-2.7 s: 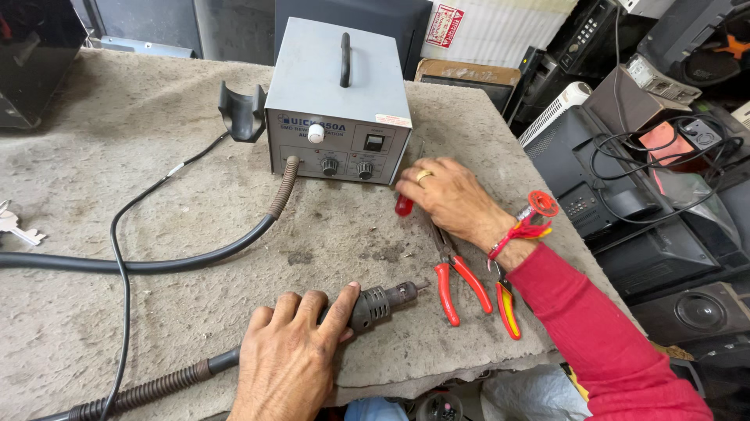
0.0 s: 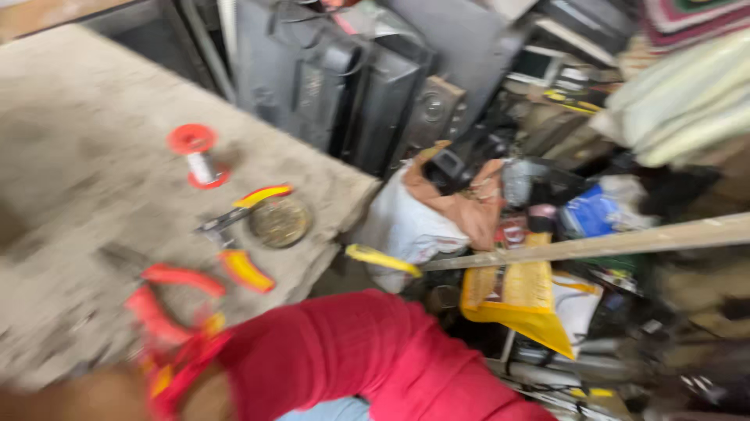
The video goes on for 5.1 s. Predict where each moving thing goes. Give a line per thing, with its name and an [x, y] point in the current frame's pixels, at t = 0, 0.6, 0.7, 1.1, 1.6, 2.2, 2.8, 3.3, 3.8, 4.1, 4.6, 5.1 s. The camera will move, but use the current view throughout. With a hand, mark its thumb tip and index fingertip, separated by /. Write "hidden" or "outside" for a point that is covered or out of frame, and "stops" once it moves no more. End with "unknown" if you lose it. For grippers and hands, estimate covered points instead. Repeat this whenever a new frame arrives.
red-handled screwdriver: hidden outside outside outside outside outside outside outside outside outside outside [181, 229]
hot air gun handpiece with hose: hidden [78, 406] [82, 403] [76, 403] [85, 409] [83, 403] [79, 405] [85, 401] [83, 398] [75, 412] [82, 407] [59, 419]
left hand: [288, 307]/[278, 262] [94, 419]/[52, 373] [100, 417]/[59, 367] [103, 418]/[59, 366] [105, 418]/[65, 364] [98, 415]/[56, 368] [99, 417]/[57, 363] [104, 417]/[59, 364] [98, 417]/[53, 370] outside/[48, 373] outside/[55, 373] outside/[43, 407]

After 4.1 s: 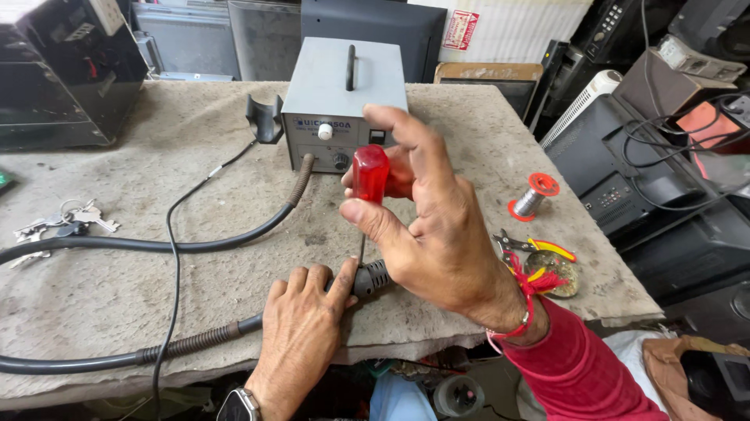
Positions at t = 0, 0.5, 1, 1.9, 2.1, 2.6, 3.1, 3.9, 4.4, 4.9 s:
red-handled screwdriver: [369, 187] [459, 118] [426, 217] [388, 282] [388, 287] [436, 211] [407, 191] [391, 204] [416, 189] [408, 197]
left hand: [352, 299]/[355, 252] [353, 301]/[352, 254] [353, 295]/[341, 268] [351, 287]/[337, 275] [353, 288]/[338, 279] [377, 294]/[334, 285] [373, 289]/[338, 286] [377, 293]/[339, 283] [379, 295]/[342, 281] [377, 302]/[338, 290]
right hand: [355, 210]/[380, 130] [412, 160]/[405, 119] [423, 235]/[436, 225] [387, 276]/[378, 262] [390, 287]/[371, 272] [405, 223]/[404, 185] [458, 153]/[439, 132] [390, 219]/[401, 133] [405, 198]/[411, 126] [411, 191]/[406, 126]

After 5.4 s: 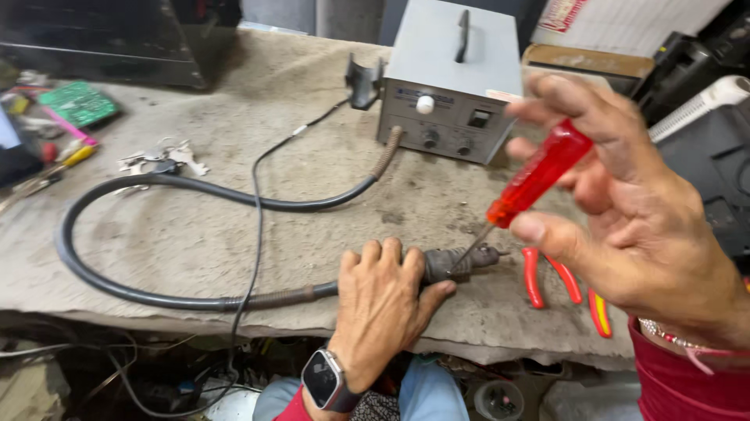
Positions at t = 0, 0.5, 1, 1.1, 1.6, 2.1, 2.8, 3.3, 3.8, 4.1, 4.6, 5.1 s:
red-handled screwdriver: [524, 189] [534, 198] [535, 199] [546, 199] [529, 205] [553, 206] [553, 230] hidden hidden hidden [469, 215] [403, 257]
hot air gun handpiece with hose: [420, 268] [425, 269] [424, 268] [425, 267] [423, 265] [423, 271] [421, 270] [423, 273] [423, 284] [417, 285] [408, 279] [387, 281]
left hand: [455, 289]/[413, 269] [459, 293]/[416, 276] [458, 289]/[415, 273] [459, 289]/[416, 273] [458, 289]/[415, 269] [459, 291]/[418, 269] [457, 290]/[418, 270] [457, 291]/[415, 271] [420, 305]/[398, 255] [378, 309]/[374, 278] [372, 304]/[362, 270] [370, 304]/[355, 279]
right hand: [525, 218]/[556, 125] [499, 232]/[531, 133] [504, 231]/[536, 144] [505, 232]/[537, 144] [515, 229]/[539, 153] [506, 213]/[558, 125] [569, 235]/[535, 221] [529, 187]/[524, 229] [471, 167]/[479, 166] [468, 203]/[478, 196] [435, 233]/[427, 226] [382, 281]/[374, 263]

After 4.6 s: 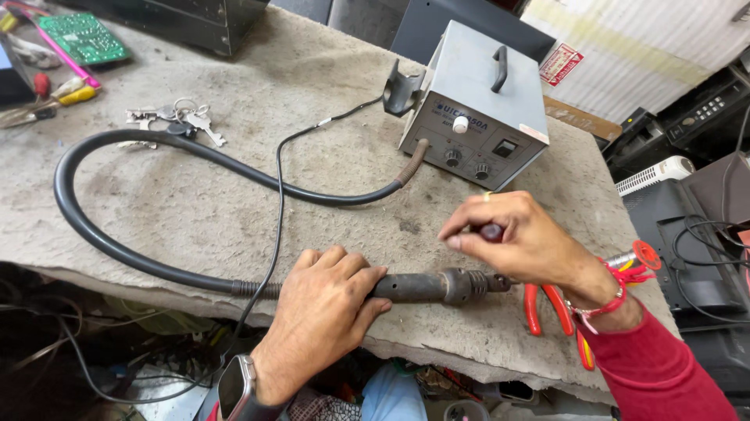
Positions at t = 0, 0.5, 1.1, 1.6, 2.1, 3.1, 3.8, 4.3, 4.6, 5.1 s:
red-handled screwdriver: [491, 233] [424, 264] [514, 246] [502, 245] [493, 239] [446, 187] [441, 205] [465, 235] [495, 226] [477, 229]
hot air gun handpiece with hose: [427, 287] [404, 286] [427, 286] [429, 285] [432, 291] [431, 291] [423, 290] [433, 291] stops
left hand: [387, 307]/[380, 272] [384, 307]/[370, 280] [389, 305]/[379, 271] [392, 305]/[380, 271] [426, 300]/[414, 269] [392, 275]/[401, 269] [395, 285]/[405, 259] [397, 291]/[401, 282] [381, 319]/[382, 267] [400, 310]/[387, 277]
right hand: [455, 245]/[446, 238] [399, 285]/[392, 266] [729, 187]/[613, 223] [693, 195]/[582, 210] [451, 262]/[507, 159] [411, 247]/[413, 228] [415, 265]/[406, 249] [472, 271]/[463, 183] [469, 234]/[495, 150] [448, 239]/[483, 146]

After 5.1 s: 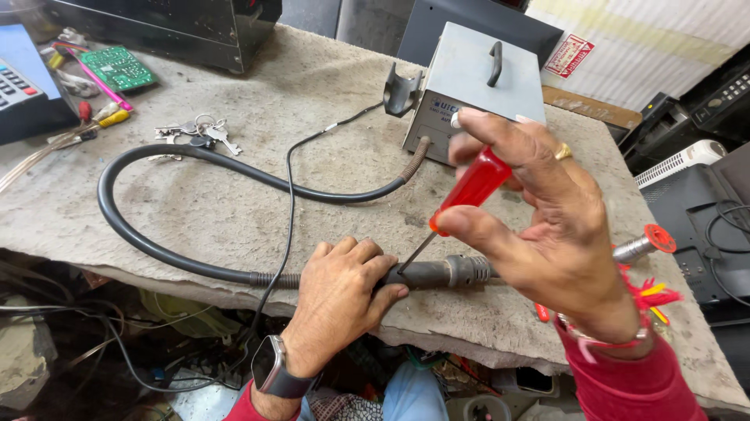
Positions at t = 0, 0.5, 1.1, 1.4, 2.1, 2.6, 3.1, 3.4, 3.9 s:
red-handled screwdriver: [463, 199] [454, 223] [466, 195] [444, 237] [480, 190] [676, 222] [521, 237] stops
hot air gun handpiece with hose: [436, 274] [441, 272] [437, 273] [438, 273] [447, 305] [437, 271] [427, 274] [416, 271] [431, 276]
left hand: [406, 290]/[394, 260] [407, 291]/[391, 264] [408, 291]/[392, 262] [406, 289]/[393, 258] [395, 280]/[383, 248] [403, 287]/[391, 244] [322, 293]/[318, 250] [344, 292]/[335, 280] [377, 302]/[377, 282]
right hand: [438, 210]/[463, 123] [446, 248]/[459, 172] [440, 184]/[483, 136] [501, 195]/[492, 210] [466, 153]/[469, 184] [698, 188]/[623, 212] [495, 229]/[490, 204] [424, 303]/[434, 262] [442, 307]/[436, 261]

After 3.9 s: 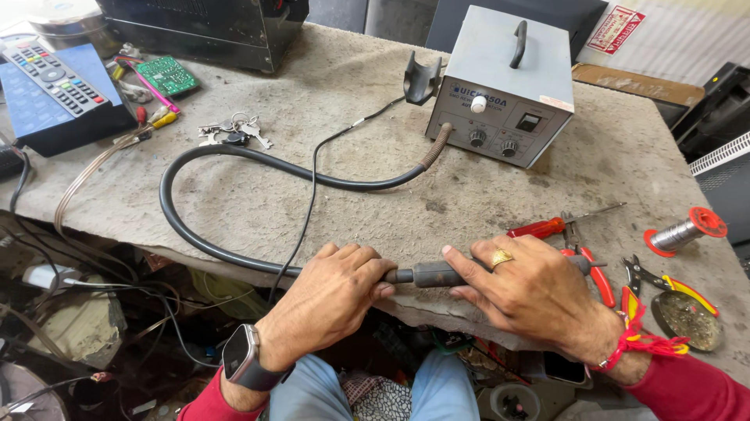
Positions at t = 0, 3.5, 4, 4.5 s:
hot air gun handpiece with hose: [459, 272] [442, 255] stops

